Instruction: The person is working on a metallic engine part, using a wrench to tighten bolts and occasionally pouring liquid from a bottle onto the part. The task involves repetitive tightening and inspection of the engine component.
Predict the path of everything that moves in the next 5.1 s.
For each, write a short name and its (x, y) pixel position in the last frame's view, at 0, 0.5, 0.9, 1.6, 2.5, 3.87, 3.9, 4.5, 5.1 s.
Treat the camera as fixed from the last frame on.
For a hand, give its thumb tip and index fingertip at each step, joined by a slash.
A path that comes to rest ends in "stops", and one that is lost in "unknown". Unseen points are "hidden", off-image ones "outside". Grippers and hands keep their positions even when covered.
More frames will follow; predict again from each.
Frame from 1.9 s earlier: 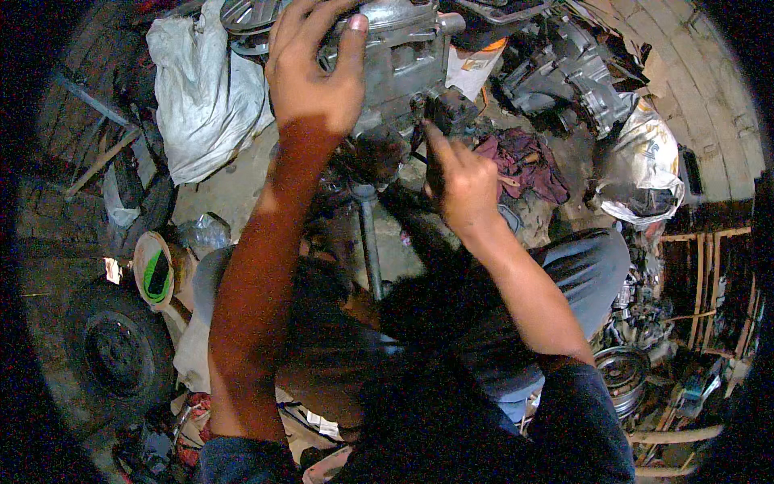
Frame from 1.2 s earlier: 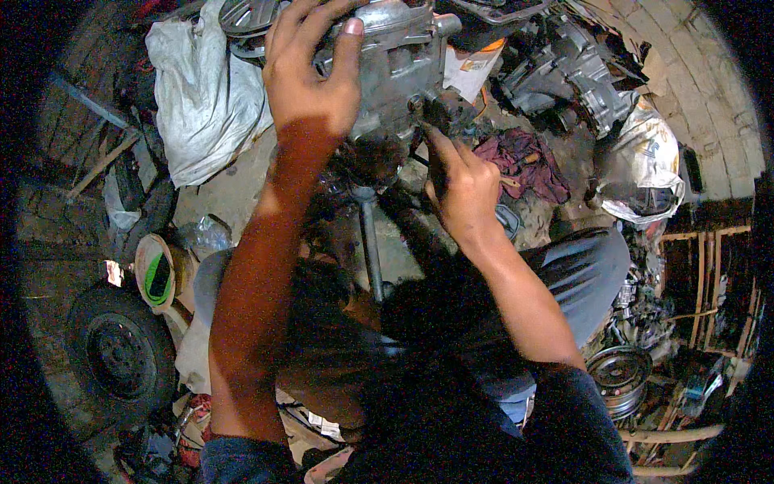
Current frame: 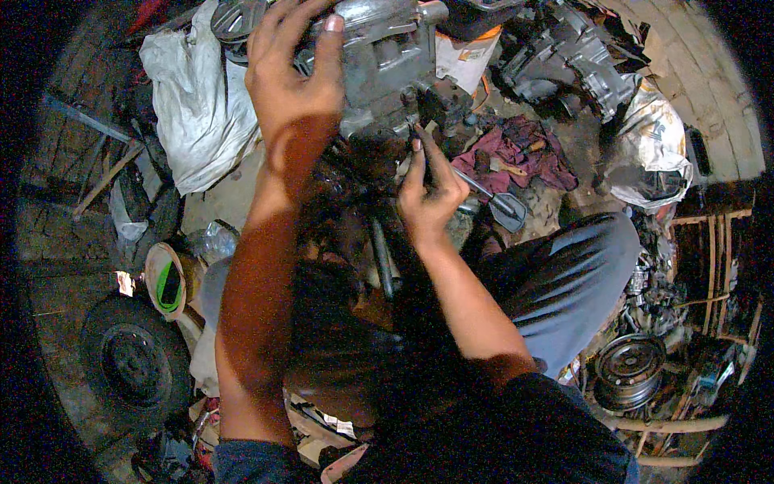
small thin metal hand tool: (415, 128) (411, 132) (426, 119) (419, 105) (414, 111) (414, 138) (412, 136) (401, 127) (406, 132)
left hand: (338, 21)/outside (334, 20)/outside (334, 21)/outside (339, 22)/outside (331, 23)/outside (320, 23)/outside stops
right hand: (420, 148)/(424, 132) (415, 151)/(417, 138) (432, 133)/(434, 123) (436, 143)/(429, 109) (433, 152)/(421, 109) (423, 147)/(413, 151) (423, 146)/(411, 150) (407, 127)/(396, 143) (408, 129)/(399, 145)

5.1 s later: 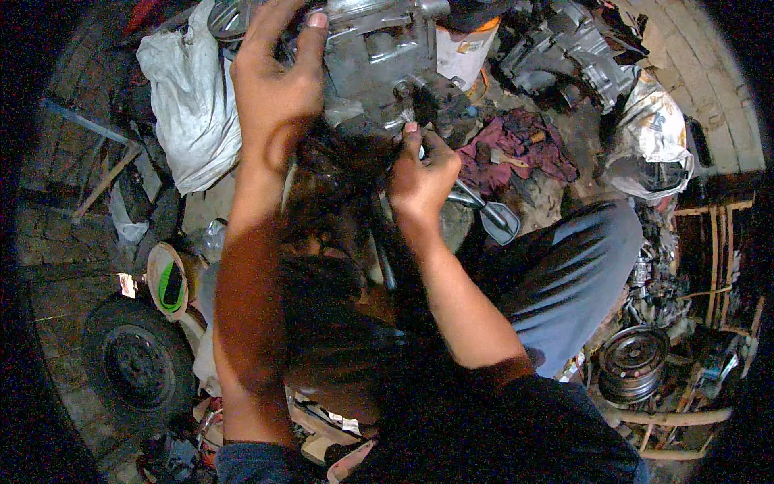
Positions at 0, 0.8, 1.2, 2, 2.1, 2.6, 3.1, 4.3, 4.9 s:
small thin metal hand tool: (408, 122) (419, 109) (421, 106) (431, 131) (432, 131) (425, 130) (419, 119) (412, 102) (414, 110)
left hand: (319, 13)/outside (335, 19)/outside (336, 22)/outside (327, 23)/outside (323, 26)/outside (315, 25)/outside (313, 23)/outside (323, 21)/outside (325, 23)/outside
right hand: (410, 119)/(401, 136) (424, 109)/(421, 122) (421, 112)/(428, 117) (441, 144)/(441, 139) (442, 142)/(444, 143) (425, 146)/(425, 138) (416, 152)/(419, 134) (435, 134)/(423, 110) (431, 140)/(423, 122)

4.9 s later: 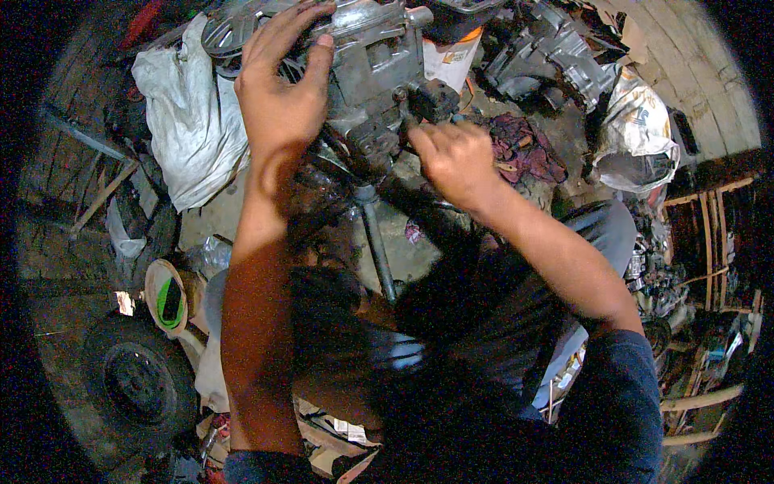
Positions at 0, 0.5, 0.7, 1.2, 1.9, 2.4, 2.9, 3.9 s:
small thin metal hand tool: (408, 120) (423, 144) (405, 164) (380, 162) (351, 161) (351, 152) (452, 117) (309, 18)
left hand: (325, 39)/(321, 10) (318, 41)/(321, 12) (304, 43)/(310, 16) (281, 46)/(290, 19) (284, 44)/(292, 14) (289, 40)/(294, 13) (399, 77)/(413, 34) (281, 11)/(280, 13)
right hand: (424, 147)/(416, 130) (438, 161)/(434, 143) (414, 192)/(410, 159) (366, 180)/(367, 176) (346, 159)/(363, 156) (345, 147)/(355, 139) (474, 140)/(468, 132) (445, 140)/(470, 122)

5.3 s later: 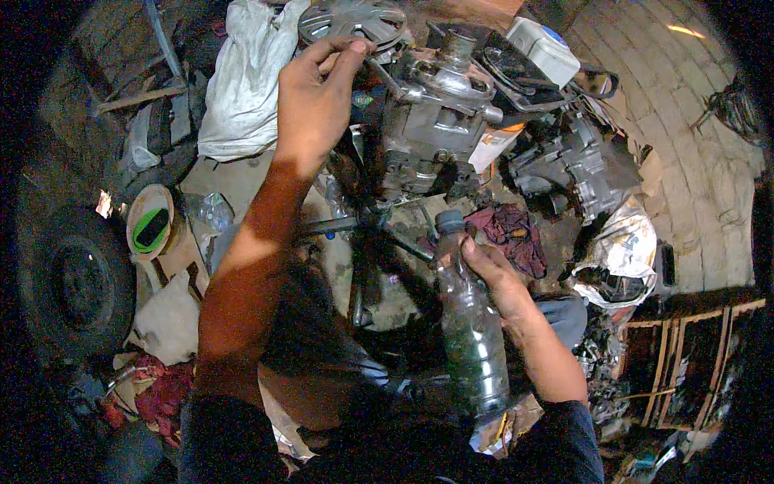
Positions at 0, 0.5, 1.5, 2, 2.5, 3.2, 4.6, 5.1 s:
small thin metal hand tool: (382, 75) (363, 73) (418, 95) (447, 128) (443, 120) (476, 118) (449, 165) (451, 167)
clear plastic bottle with blue cap: (472, 321) (500, 304) (546, 213) (479, 174) (451, 205) (461, 202) stops
left hand: (360, 47)/(366, 48) (338, 44)/(346, 46) (404, 63)/(404, 62) (434, 100)/(439, 90) (432, 90)/(429, 82) (463, 103)/(466, 89) (465, 112)/(458, 67) (471, 109)/(460, 64)
right hand: (466, 237)/(445, 251) (476, 204)/(455, 214) (586, 160)/(568, 157) (475, 180)/(481, 161) (435, 211)/(437, 189) (509, 122)/(510, 119) (442, 178)/(444, 185) (442, 189)/(448, 187)

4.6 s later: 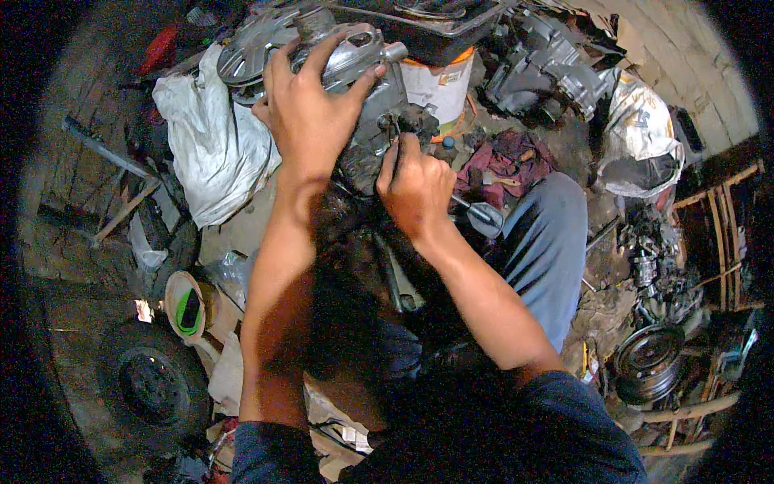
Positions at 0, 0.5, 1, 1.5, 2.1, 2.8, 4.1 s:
small thin metal hand tool: (395, 131) (399, 132) (396, 141) (382, 146) (380, 141) (376, 133) (384, 150)
left hand: (375, 74)/(340, 37) (378, 68)/(339, 33) (368, 66)/(333, 37) (342, 7)/outside (321, 30)/(293, 12) stops
right hand: (395, 148)/(402, 153) (400, 158)/(406, 153) (405, 156)/(411, 157) (393, 155)/(386, 156) (383, 146)/(372, 160) (382, 138)/(368, 149) (381, 148)/(388, 151)

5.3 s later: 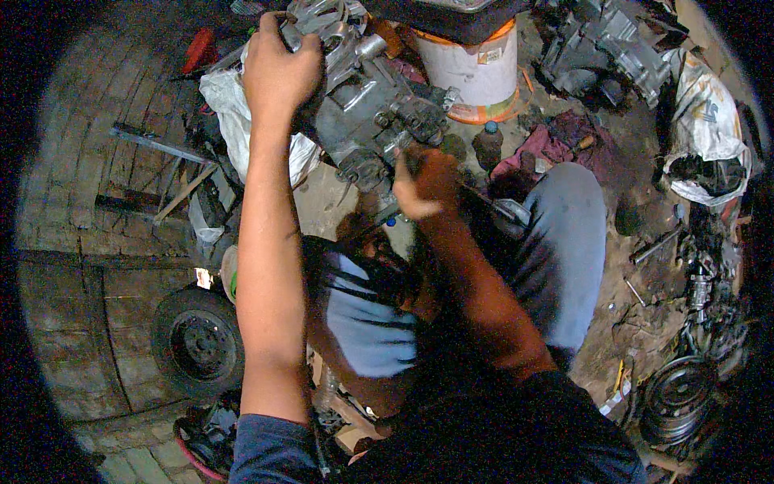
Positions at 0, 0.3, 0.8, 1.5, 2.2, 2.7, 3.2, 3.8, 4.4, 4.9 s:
small thin metal hand tool: (398, 146) (395, 155) (422, 140) (417, 130) (435, 129) (437, 130) (434, 134) (430, 140) (429, 151) (434, 131)
left hand: (311, 34)/(286, 16) (310, 31)/(273, 11) (315, 28)/(274, 12) (313, 31)/(276, 11) (307, 63)/(269, 31) (310, 70)/(269, 36) (313, 74)/(270, 40) (313, 77)/(266, 39) (312, 75)/(264, 40) (286, 58)/(267, 37)
right hand: (396, 149)/(407, 157) (392, 165)/(402, 169) (421, 149)/(426, 151) (424, 155)/(428, 144) (444, 158)/(442, 136) (445, 157)/(446, 131) (440, 148)/(445, 143) (432, 163)/(439, 150) (444, 162)/(446, 149) (447, 139)/(445, 132)

